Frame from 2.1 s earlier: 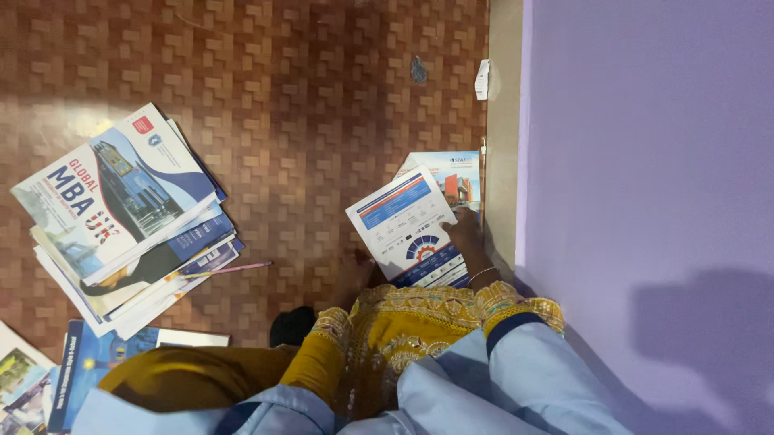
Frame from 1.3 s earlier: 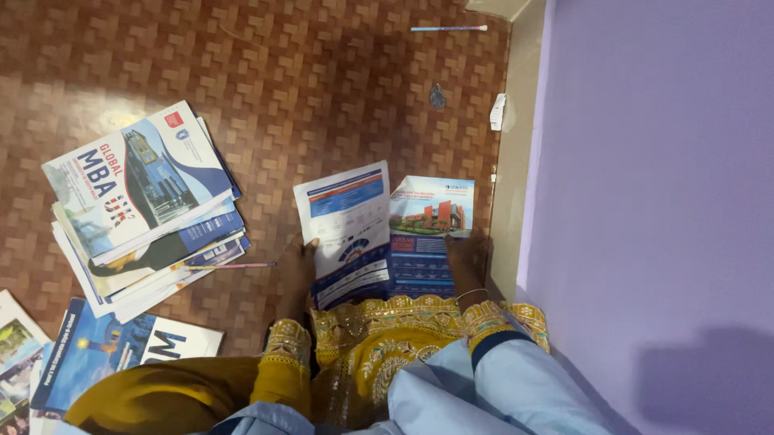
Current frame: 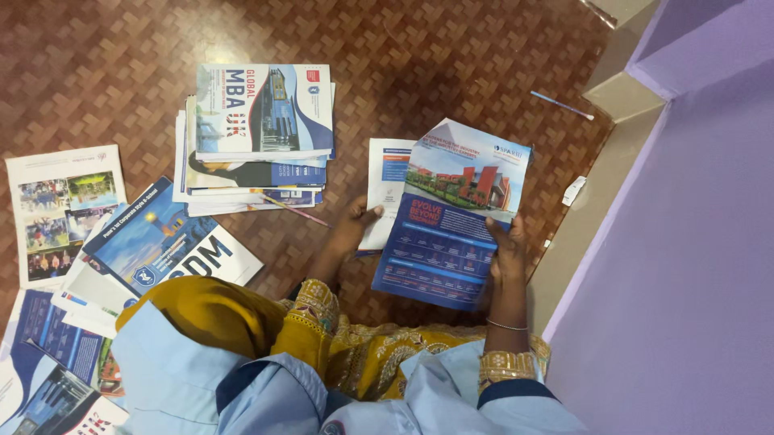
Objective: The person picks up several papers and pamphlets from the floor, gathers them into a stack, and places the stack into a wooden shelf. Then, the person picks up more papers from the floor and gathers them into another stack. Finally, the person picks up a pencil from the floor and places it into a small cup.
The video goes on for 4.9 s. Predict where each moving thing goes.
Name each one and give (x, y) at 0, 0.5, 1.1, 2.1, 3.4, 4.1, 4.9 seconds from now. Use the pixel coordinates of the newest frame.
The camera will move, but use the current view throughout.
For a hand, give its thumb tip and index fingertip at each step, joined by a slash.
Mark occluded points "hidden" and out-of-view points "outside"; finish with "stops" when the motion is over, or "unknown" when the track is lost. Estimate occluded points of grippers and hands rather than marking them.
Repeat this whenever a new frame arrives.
blue flyer with red building photo: (452, 215) (427, 178) (266, 144) (210, 195) (281, 208) (237, 25) (276, 77)
stack of Global MBA UK brochures: (264, 111) (264, 111) (264, 111) (227, 25) (210, 126) (222, 93) (271, 114)
left hand: (382, 209)/(387, 205) (394, 170)/(385, 125) (230, 128)/(223, 84) (176, 196)/(164, 174) (212, 159)/(210, 150) (212, 144)/(211, 129) (258, 144)/(250, 127)
right hand: (487, 221)/(499, 202) (461, 189)/(492, 156) (363, 132)/(366, 124) (288, 102)/(277, 66) (238, 137)/(241, 103) (298, 94)/(312, 62) (334, 117)/(342, 101)

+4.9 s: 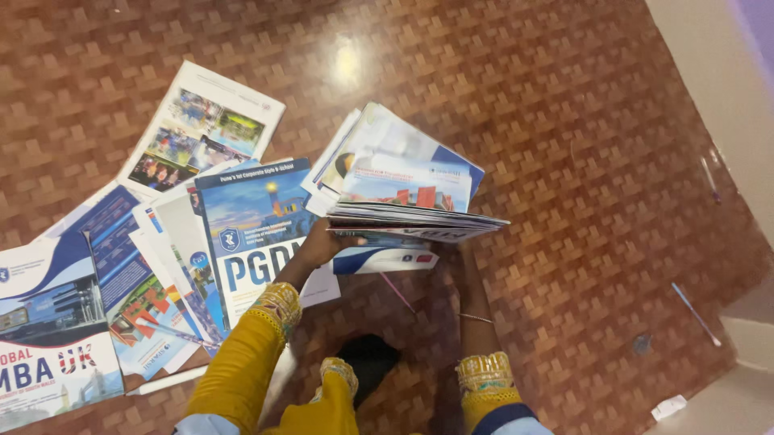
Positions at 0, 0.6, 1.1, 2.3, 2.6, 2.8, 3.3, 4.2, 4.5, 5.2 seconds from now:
stack of Global MBA UK brochures: (409, 230) (588, 317) hidden hidden hidden hidden hidden hidden hidden hidden
left hand: (364, 242)/(363, 223) (476, 270)/(461, 225) outside/(575, 341) unknown
right hand: (433, 244)/(444, 232) (570, 290)/(558, 253) outside unknown

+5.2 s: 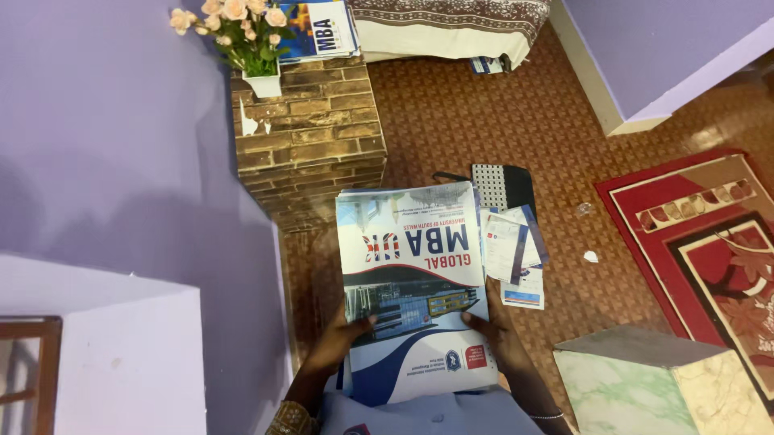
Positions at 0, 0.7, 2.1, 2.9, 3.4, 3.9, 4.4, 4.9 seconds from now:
stack of Global MBA UK brochures: (415, 294) (453, 208) (442, 46) outside (419, 30) (456, 62) (456, 111) (456, 115)
left hand: (375, 320)/(365, 286) (410, 232)/(404, 206) (410, 78)/(399, 71) (397, 25)/(382, 34) (432, 61)/(406, 82) (475, 100)/(444, 118) (486, 131)/(459, 150) (487, 132)/(466, 160)
right hand: (461, 316)/(476, 271) (489, 235)/(508, 207) (477, 59)/(485, 40) outside (426, 7)/(392, 7) (468, 41)/(436, 42) (459, 78)/(428, 90) (460, 81)/(422, 99)

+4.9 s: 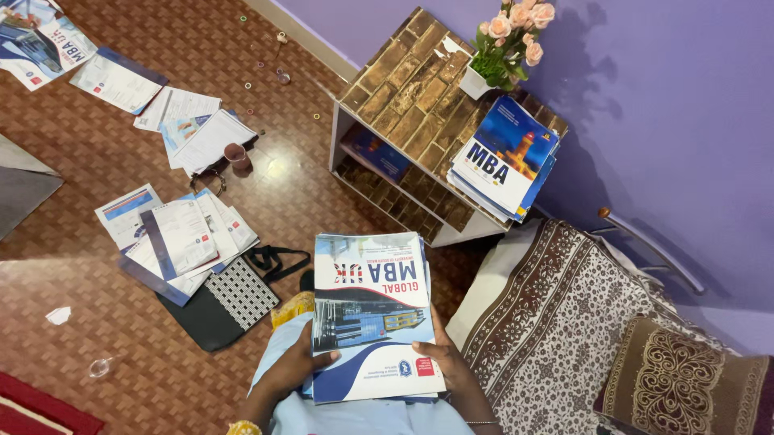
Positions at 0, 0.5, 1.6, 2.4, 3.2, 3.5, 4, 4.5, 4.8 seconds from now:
stack of Global MBA UK brochures: (375, 317) (366, 266) (391, 215) (391, 113) (368, 157) stops
left hand: (339, 356)/(324, 318) (325, 281)/(320, 258) (359, 225)/(351, 203) (360, 126)/(352, 110) (374, 184)/(374, 166) (365, 236)/(370, 218) (352, 251)/(358, 233) (293, 229)/(301, 208) (249, 203)/(260, 188)
right hand: (414, 344)/(423, 300) (387, 279)/(404, 252) (403, 227)/(422, 211) (406, 128)/(418, 116) (380, 167)/(382, 158) (374, 215)/(370, 203) (375, 247)/(369, 235) (311, 217)/(308, 207) (271, 202)/(276, 191)

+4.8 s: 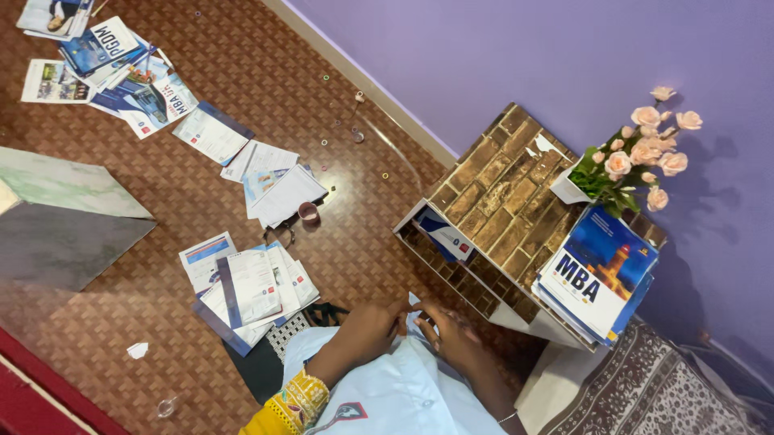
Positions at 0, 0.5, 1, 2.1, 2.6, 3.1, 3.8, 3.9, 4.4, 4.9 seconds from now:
left hand: (399, 323)/(407, 307) (392, 219)/(397, 207) (365, 104)/(363, 98) outside outside outside outside outside outside outside
right hand: (416, 321)/(415, 307) (407, 226)/(407, 220) (390, 93)/(389, 92) outside outside outside outside outside outside outside

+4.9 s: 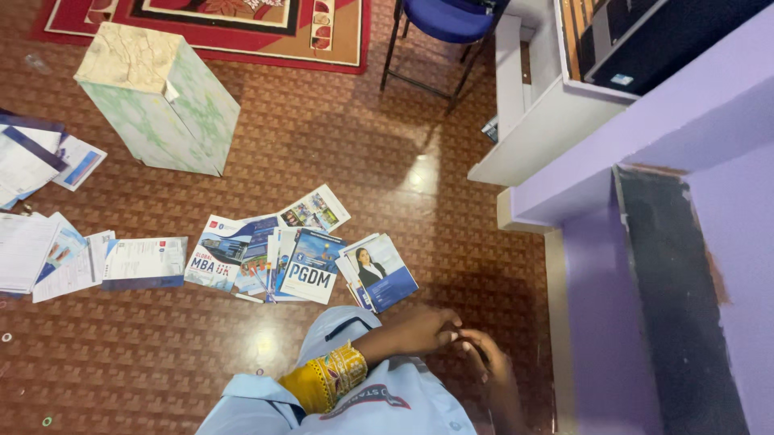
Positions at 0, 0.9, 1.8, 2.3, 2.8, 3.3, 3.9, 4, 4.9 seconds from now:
stack of brochures with businesswoman cover: (379, 273) (379, 273) (379, 273) (379, 273) (379, 273) (307, 225) (308, 219) (308, 218) (303, 189)
left hand: (453, 337)/(456, 322) (408, 244)/(406, 238) (383, 216)/(381, 213) (325, 232)/(325, 229) (275, 236)/(276, 235) (255, 233)/(246, 226) (250, 220)/(235, 218) (249, 217)/(240, 220) (225, 206)/(217, 197)
right hand: (465, 342)/(462, 331) (430, 225)/(426, 216) (398, 204)/(386, 196) (359, 211)/(357, 202) (309, 213)/(310, 212) (307, 209)/(314, 201) (304, 200)/(318, 193) (303, 200)/(316, 194) (274, 181)/(273, 169)

